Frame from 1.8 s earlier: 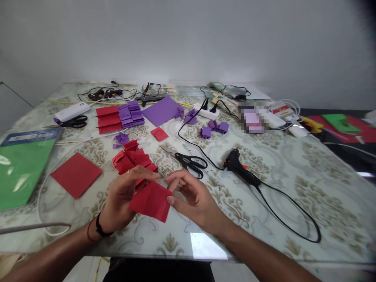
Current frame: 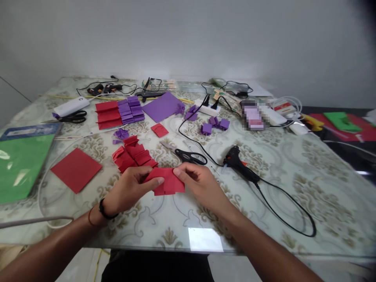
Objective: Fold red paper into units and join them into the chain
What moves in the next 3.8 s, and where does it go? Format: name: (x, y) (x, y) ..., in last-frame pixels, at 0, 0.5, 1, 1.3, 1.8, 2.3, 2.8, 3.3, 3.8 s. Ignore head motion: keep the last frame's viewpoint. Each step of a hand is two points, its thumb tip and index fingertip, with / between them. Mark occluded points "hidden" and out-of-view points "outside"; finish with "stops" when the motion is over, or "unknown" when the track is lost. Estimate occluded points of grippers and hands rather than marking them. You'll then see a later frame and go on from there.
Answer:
folded red paper unit: (166, 181) (164, 182) (164, 184) (164, 187) (162, 192) (164, 193) (167, 187) (163, 180) (166, 181)
right hand: (171, 171)/(173, 180) (167, 176)/(173, 184) (164, 182)/(175, 190) (169, 176)/(171, 187) (167, 179)/(168, 185) (168, 178)/(170, 186) (171, 175)/(171, 180) (169, 176)/(173, 182) (177, 177)/(172, 179)

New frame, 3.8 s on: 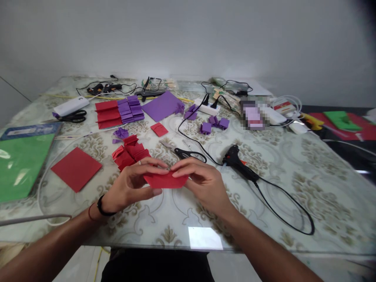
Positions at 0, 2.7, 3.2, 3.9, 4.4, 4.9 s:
folded red paper unit: (165, 179) (161, 191) (159, 180) (160, 185) (163, 189) (163, 189)
left hand: (163, 189)/(169, 173) (167, 193)/(160, 201) (164, 181)/(161, 181) (162, 178)/(162, 179) (164, 181)/(161, 191) (164, 182)/(160, 191)
right hand: (177, 176)/(171, 178) (165, 179)/(167, 185) (162, 180)/(174, 192) (162, 181)/(172, 191) (167, 179)/(169, 185) (167, 178)/(168, 184)

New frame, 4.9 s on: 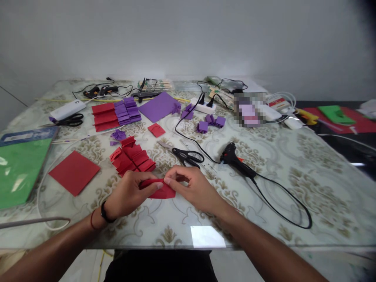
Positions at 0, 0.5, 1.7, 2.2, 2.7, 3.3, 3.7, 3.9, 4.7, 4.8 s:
left hand: (162, 183)/(158, 191) (163, 186)/(157, 201) (161, 184)/(161, 188) (156, 178)/(157, 183) (161, 180)/(160, 182) (158, 175)/(155, 181) (159, 179)/(162, 181) (159, 180)/(161, 182) (159, 184)/(161, 186) (160, 183)/(161, 186)
right hand: (164, 179)/(166, 185) (164, 188)/(167, 191) (164, 186)/(165, 187) (169, 187)/(169, 187) (165, 182)/(167, 184) (168, 176)/(168, 180) (165, 180)/(165, 183) (165, 181)/(166, 185) (167, 184)/(166, 188) (168, 182)/(168, 186)

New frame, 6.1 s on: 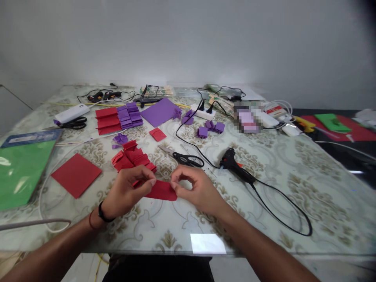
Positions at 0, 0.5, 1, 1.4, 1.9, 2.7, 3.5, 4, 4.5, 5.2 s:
folded red paper unit: (161, 190) (163, 185) (162, 172) (159, 174) (160, 176) (163, 178) (168, 176) (168, 176) (166, 180) (157, 167)
left hand: (154, 179)/(154, 184) (161, 183)/(160, 181) unknown
right hand: (174, 185)/(175, 188) (169, 180)/(171, 183) (173, 180)/(170, 182) (180, 180)/(168, 179) (173, 175)/(170, 175) (175, 174)/(173, 174) (176, 170)/(171, 155) (176, 170)/(167, 166) (169, 182)/(167, 175) (169, 177)/(174, 168)

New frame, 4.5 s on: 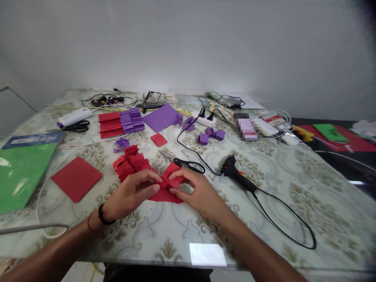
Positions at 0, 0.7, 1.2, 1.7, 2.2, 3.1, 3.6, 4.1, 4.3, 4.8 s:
folded red paper unit: (167, 186) (159, 173) (160, 179) (163, 209) (164, 205) (161, 202) (163, 206) (165, 204) (165, 209) (165, 213)
left hand: (161, 185)/(163, 183) (156, 177)/(147, 176) (165, 194)/(158, 164) (164, 195)/(164, 190) (164, 196)/(168, 191) (163, 191)/(165, 192) (165, 196)/(163, 199) (165, 196)/(159, 201) (168, 202)/(158, 208) (165, 198)/(158, 211)
right hand: (170, 188)/(169, 181) (171, 183)/(175, 174) (168, 185)/(172, 177) (167, 192)/(166, 192) (169, 191)/(167, 191) (167, 188)/(166, 193) (167, 189)/(168, 198) (164, 190)/(169, 198) (164, 193)/(169, 201) (165, 192)/(168, 202)

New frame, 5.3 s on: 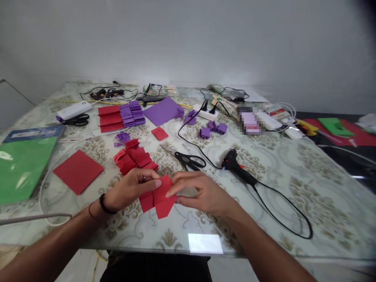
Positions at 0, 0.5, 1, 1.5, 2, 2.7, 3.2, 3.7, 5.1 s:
folded red paper unit: (159, 197) (160, 186) (160, 186) (164, 182) (162, 181) (160, 200) (160, 199) (168, 193) (167, 190)
left hand: (163, 182)/(160, 191) (159, 181)/(161, 183) (156, 178)/(161, 180) (157, 180)/(165, 179) (156, 178)/(165, 175) (163, 184)/(163, 191) (160, 181)/(161, 187) (166, 188)/(164, 180) (162, 180)/(164, 187)
right hand: (172, 197)/(165, 198) (168, 188)/(167, 192) (172, 192)/(173, 188) (174, 176)/(177, 185) (175, 174)/(173, 173) (175, 191)/(175, 193) (173, 188)/(175, 188) (169, 180)/(171, 184) (168, 181)/(166, 183)

